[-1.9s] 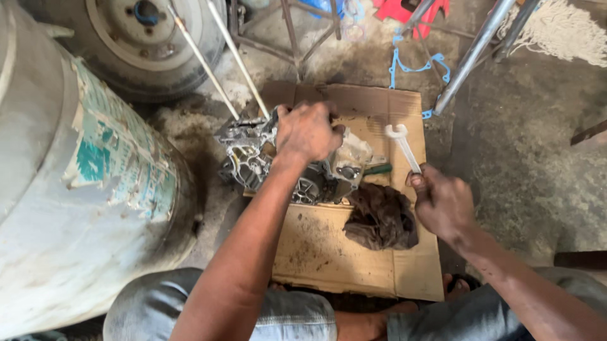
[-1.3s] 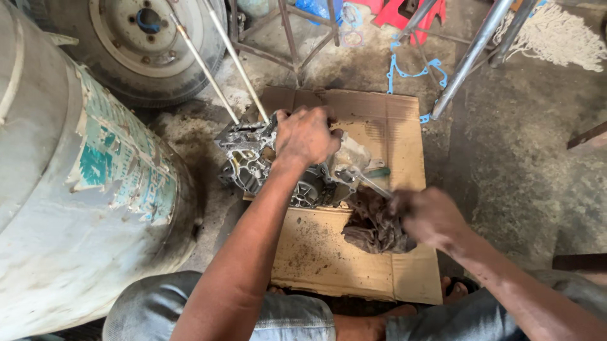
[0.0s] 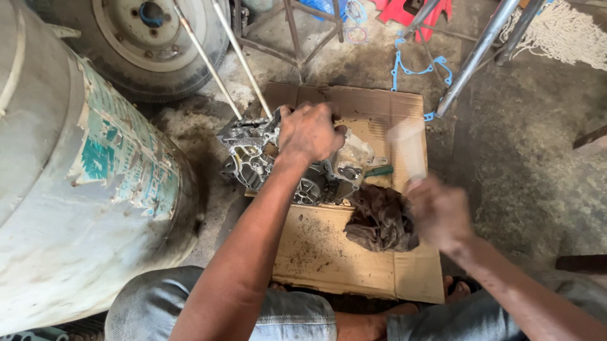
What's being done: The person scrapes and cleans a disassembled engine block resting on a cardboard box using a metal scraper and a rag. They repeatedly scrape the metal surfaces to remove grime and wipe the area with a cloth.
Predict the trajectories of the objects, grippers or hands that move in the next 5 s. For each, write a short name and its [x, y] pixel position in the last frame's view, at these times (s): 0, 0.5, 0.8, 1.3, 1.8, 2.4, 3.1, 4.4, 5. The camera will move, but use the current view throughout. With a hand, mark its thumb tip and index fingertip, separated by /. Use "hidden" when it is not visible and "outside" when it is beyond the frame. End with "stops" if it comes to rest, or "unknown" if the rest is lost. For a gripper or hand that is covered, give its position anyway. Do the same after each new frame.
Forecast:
silver open-end wrench: [414, 161] [426, 155] [417, 159] [425, 147] [401, 164] [419, 150] [374, 191] [410, 156] [392, 169]
right hand: [407, 189]/[405, 202] [417, 181]/[406, 193] [406, 188]/[402, 195] [417, 175]/[412, 193] [404, 183]/[398, 189] [412, 176]/[407, 192] [389, 194]/[389, 200] [393, 182]/[391, 198] [386, 195]/[387, 198]

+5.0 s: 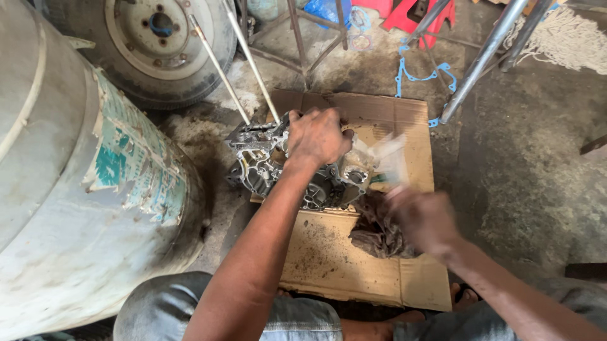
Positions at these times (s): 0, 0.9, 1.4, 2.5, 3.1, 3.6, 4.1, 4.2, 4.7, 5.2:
silver open-end wrench: [396, 172] [382, 196] [398, 184] [415, 173] [384, 191] [411, 173] [407, 170] [368, 206] [378, 196] [407, 163]
right hand: [390, 198]/[391, 202] [398, 198]/[390, 207] [391, 204]/[394, 225] [403, 199]/[396, 207] [394, 207]/[393, 221] [400, 201]/[393, 207] [395, 200]/[389, 214] [385, 210]/[382, 221] [377, 202]/[382, 223] [395, 184]/[390, 195]

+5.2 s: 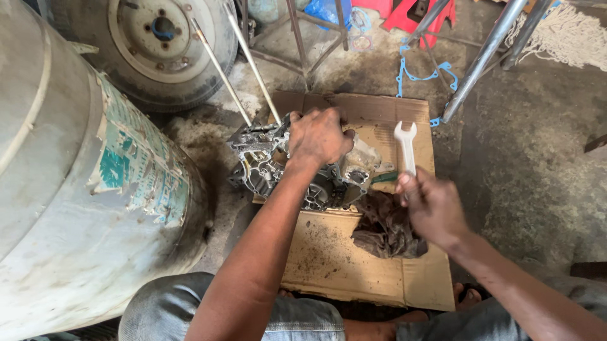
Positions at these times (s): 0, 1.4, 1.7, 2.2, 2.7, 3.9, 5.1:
silver open-end wrench: [409, 162] [403, 166] [396, 173] [420, 157] [421, 151] [376, 188] [397, 139]
right hand: [397, 183]/[392, 194] [401, 191]/[391, 193] [396, 195]/[395, 208] [404, 185]/[398, 193] [406, 180]/[399, 187] [385, 199]/[383, 206] [379, 167]/[386, 155]

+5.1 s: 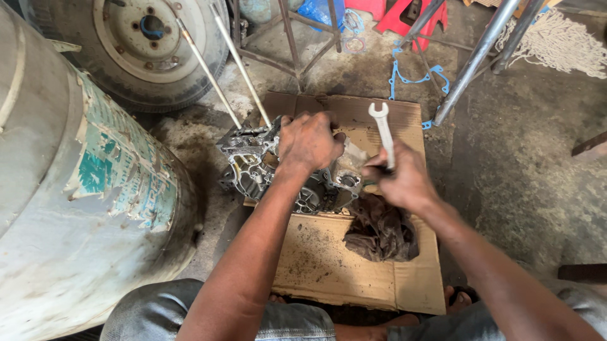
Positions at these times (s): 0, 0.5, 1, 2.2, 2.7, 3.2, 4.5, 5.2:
silver open-end wrench: [388, 144] [372, 180] [384, 167] [400, 156] [385, 159] [370, 186] [376, 172] [384, 161]
right hand: [371, 172]/[378, 161] [365, 206]/[372, 198] [367, 179]/[380, 187] [400, 172]/[393, 177] [397, 175]/[391, 182] [384, 188]/[383, 192] [377, 186]/[383, 189] [386, 175]/[389, 183]

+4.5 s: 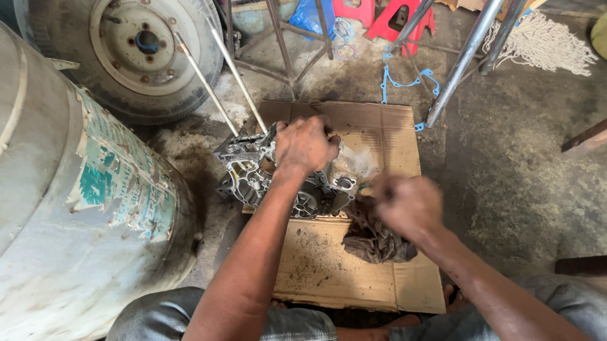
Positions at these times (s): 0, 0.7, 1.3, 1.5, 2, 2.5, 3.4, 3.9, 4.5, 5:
silver open-end wrench: [370, 172] [376, 162] [381, 165] [389, 153] [364, 181] [390, 154] [393, 155] [381, 169] [379, 167] [367, 185]
right hand: [371, 186]/[377, 189] [379, 175]/[383, 183] [381, 195]/[378, 196] [392, 170]/[387, 175] [374, 185]/[376, 190] [386, 175]/[382, 193] [391, 171]/[383, 177] [380, 184]/[376, 193] [379, 183]/[375, 192] [376, 193]/[386, 195]

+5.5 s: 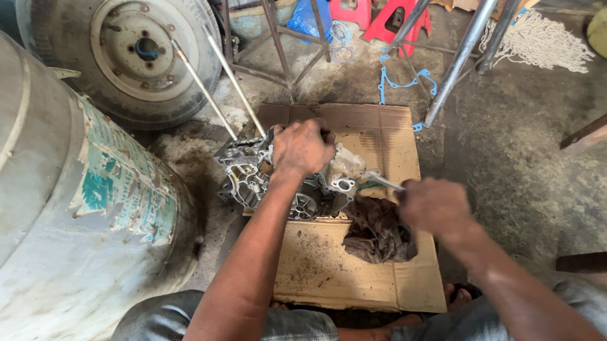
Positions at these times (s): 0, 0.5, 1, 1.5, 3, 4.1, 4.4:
silver open-end wrench: [393, 186] [389, 195] [384, 205] [379, 217] stops
dark brown rag: [378, 232] [378, 233] [394, 206] [379, 176] [343, 175] [342, 185] [370, 174]
right hand: [399, 199]/[414, 206] [358, 217]/[366, 195] [387, 199]/[372, 193] [394, 187]/[378, 171] [356, 201]/[346, 171] [352, 210]/[335, 199] [374, 195]/[361, 173]

